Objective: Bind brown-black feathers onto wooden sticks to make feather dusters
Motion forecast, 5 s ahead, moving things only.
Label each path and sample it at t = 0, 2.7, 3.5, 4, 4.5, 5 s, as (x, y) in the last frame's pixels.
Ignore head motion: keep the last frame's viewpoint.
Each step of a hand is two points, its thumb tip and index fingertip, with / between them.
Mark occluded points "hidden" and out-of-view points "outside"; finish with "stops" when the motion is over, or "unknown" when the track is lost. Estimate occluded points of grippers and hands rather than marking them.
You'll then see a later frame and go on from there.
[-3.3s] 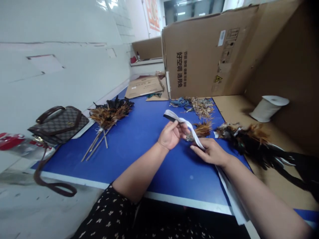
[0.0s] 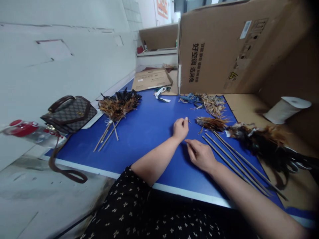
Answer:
bundle of wooden sticks: (237, 163) (234, 164) (232, 165) (232, 165) (235, 166) outside
left hand: (187, 118)/(186, 126) (191, 121)/(190, 128) (201, 136)/(201, 138) (189, 125)/(190, 116) (190, 126)/(192, 121) (190, 127)/(192, 122)
right hand: (190, 146)/(184, 142) (237, 172)/(241, 171) (236, 172)/(238, 170) (237, 174)/(237, 167) (237, 173)/(237, 169) outside

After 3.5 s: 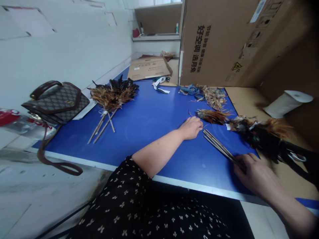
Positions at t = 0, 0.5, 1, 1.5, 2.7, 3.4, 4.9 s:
bundle of wooden sticks: (232, 157) (233, 157) (236, 158) outside outside outside hidden
left hand: (202, 129)/(202, 130) (190, 117)/(191, 108) (191, 118)/(193, 113) (191, 119)/(193, 114) stops
right hand: (235, 164)/(236, 161) (236, 165)/(236, 159) (237, 165)/(237, 160) outside outside (312, 144)/(312, 138) outside

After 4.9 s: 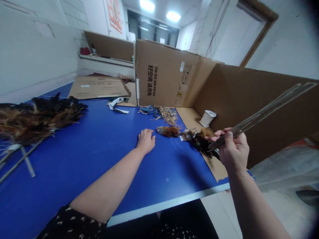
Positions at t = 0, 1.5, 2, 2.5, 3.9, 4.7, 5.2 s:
bundle of wooden sticks: (254, 119) (166, 127) (159, 129) (162, 128) (165, 126) (161, 130) (181, 117)
right hand: (228, 132)/(227, 131) (167, 137)/(164, 137) (164, 141)/(162, 142) (165, 139)/(164, 138) (165, 136)/(167, 137) (165, 140)/(165, 139) (180, 127)/(180, 127)

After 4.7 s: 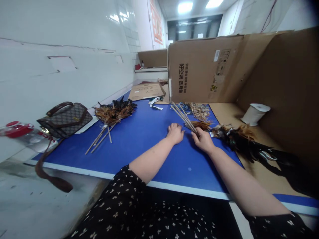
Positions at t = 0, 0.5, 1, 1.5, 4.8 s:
bundle of wooden sticks: (189, 123) (209, 109) (250, 125) (289, 139) hidden
left hand: (184, 131)/(182, 129) (184, 131)/(182, 129) (185, 131)/(183, 129) (184, 131)/(183, 128) (177, 117)/(184, 117)
right hand: (192, 133)/(192, 133) (207, 120)/(208, 121) unknown

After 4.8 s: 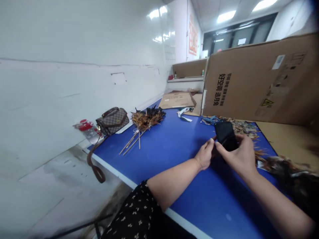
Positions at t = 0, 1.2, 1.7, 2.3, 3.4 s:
black smartphone: (226, 137) (220, 143) stops
left hand: (212, 138)/(220, 138) (209, 139)/(224, 143) stops
right hand: (217, 143)/(234, 137) (211, 149)/(230, 142) (214, 149)/(230, 142) stops

